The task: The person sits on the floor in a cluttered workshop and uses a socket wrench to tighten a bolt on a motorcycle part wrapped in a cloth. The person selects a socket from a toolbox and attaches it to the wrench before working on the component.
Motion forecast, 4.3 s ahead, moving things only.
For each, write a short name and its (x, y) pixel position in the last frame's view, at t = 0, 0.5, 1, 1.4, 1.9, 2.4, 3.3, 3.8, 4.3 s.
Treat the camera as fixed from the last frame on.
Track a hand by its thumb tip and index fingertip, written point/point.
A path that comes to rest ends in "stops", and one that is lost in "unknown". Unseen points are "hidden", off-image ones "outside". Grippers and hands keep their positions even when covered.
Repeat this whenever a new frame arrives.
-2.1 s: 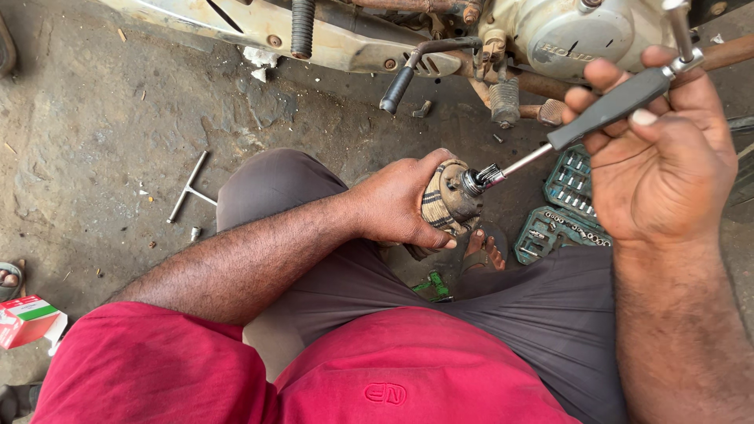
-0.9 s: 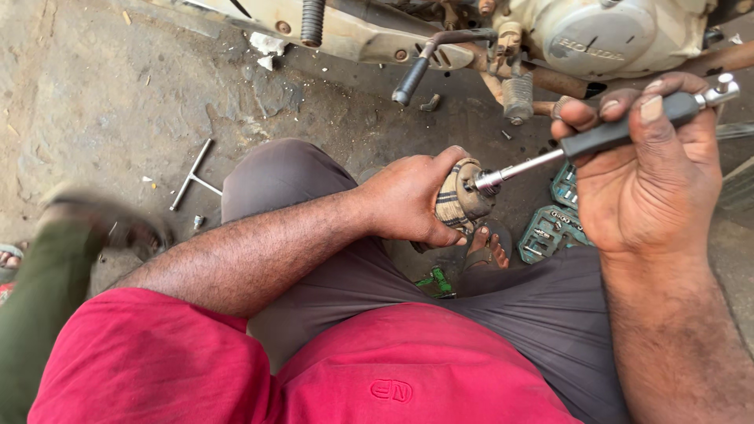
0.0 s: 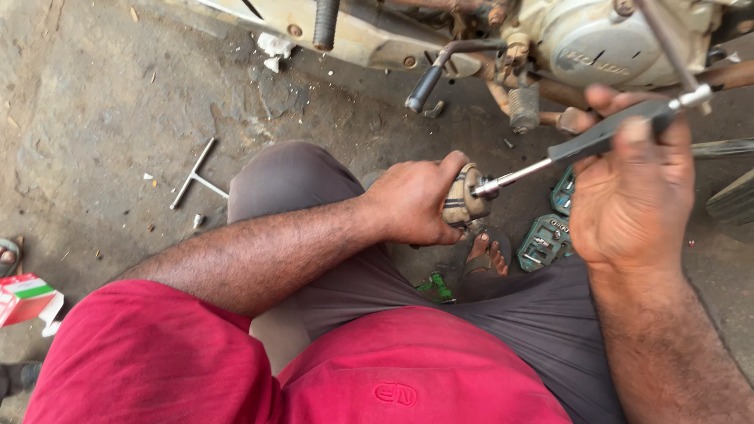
T-handle socket wrench with black grip: (595, 140) (589, 144) (594, 129) (599, 129) (595, 126) (602, 162) hidden hidden hidden
metal starter motor with splined shaft: (474, 194) (468, 192) (470, 189) (472, 188) (472, 189) (471, 196) (503, 201) (500, 219) (495, 218)
beige striped cloth: (455, 204) (451, 201) (453, 199) (454, 201) (453, 201) (452, 206) (484, 210) (480, 224) (476, 223)
left hand: (455, 235)/(460, 171) (450, 237)/(454, 171) (453, 235)/(456, 168) (453, 235)/(457, 165) (453, 236)/(457, 169) (445, 236)/(451, 171) (464, 238)/(479, 176) (464, 259)/(485, 194) (461, 260)/(481, 194)
right hand: (622, 131)/(628, 113) (615, 135)/(628, 102) (625, 127)/(624, 99) (574, 139)/(605, 100) (576, 136)/(586, 111) (635, 147)/(614, 139) (548, 167)/(537, 160) (524, 228)/(524, 216) (524, 226)/(520, 216)

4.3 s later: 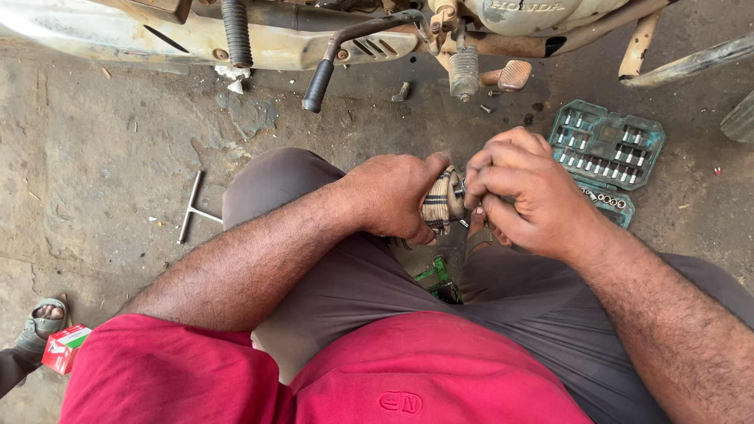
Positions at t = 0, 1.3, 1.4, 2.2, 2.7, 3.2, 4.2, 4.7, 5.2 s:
metal starter motor with splined shaft: (454, 196) (452, 194) (453, 190) (441, 193) (441, 192) (442, 191) (440, 192) (441, 195) (439, 187)
beige striped cloth: (436, 205) (435, 201) (438, 199) (422, 201) (422, 200) (423, 200) (420, 203) (421, 199) (412, 191)
long thin dark bolt: hidden hidden hidden hidden hidden hidden (454, 185) (454, 190) (498, 154)
left hand: (426, 246)/(437, 174) (425, 242)/(432, 174) (427, 241)/(434, 174) (418, 244)/(424, 172) (418, 245)/(423, 171) (418, 243)/(424, 167) (415, 244)/(437, 163) (449, 228)/(434, 177) (441, 225)/(439, 166)
right hand: (477, 199)/(471, 190) (471, 198)/(466, 181) (475, 197)/(466, 180) (452, 198)/(457, 180) (462, 199)/(453, 180) (455, 192)/(456, 175) (459, 197)/(458, 179) (471, 195)/(477, 180) (507, 152)/(514, 150)

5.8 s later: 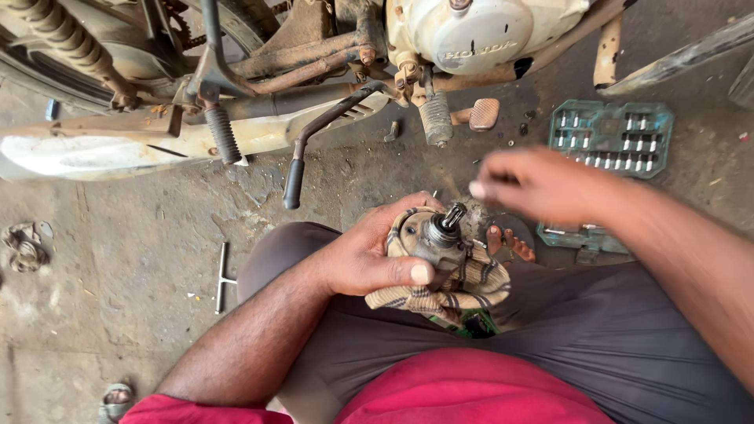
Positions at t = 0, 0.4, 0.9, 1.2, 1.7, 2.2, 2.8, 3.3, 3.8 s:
metal starter motor with splined shaft: (437, 239) (450, 253) (449, 244) (444, 257) (423, 249) (441, 230) (397, 188) (415, 230) (451, 210)
beige striped cloth: (430, 293) (427, 303) (419, 290) (412, 303) (388, 252) (410, 244) (455, 216) (457, 288) (447, 311)
long thin dark bolt: hidden hidden (514, 210) (517, 174) (492, 161) stops
left hand: (428, 279)/(449, 224) (450, 289)/(463, 245) (446, 275)/(459, 235) (441, 297)/(455, 248) (424, 295)/(442, 234) (450, 296)/(446, 201) (407, 229)/(408, 170) (425, 277)/(409, 179) (419, 240)/(425, 181)
right hand: (476, 192)/(485, 195) (482, 268)/(501, 256) (539, 207)/(527, 194) (535, 153)/(533, 155) (486, 147)/(494, 148) (484, 215)/(465, 203) (519, 217)/(531, 176) (463, 254)/(447, 213) (479, 268)/(441, 197)

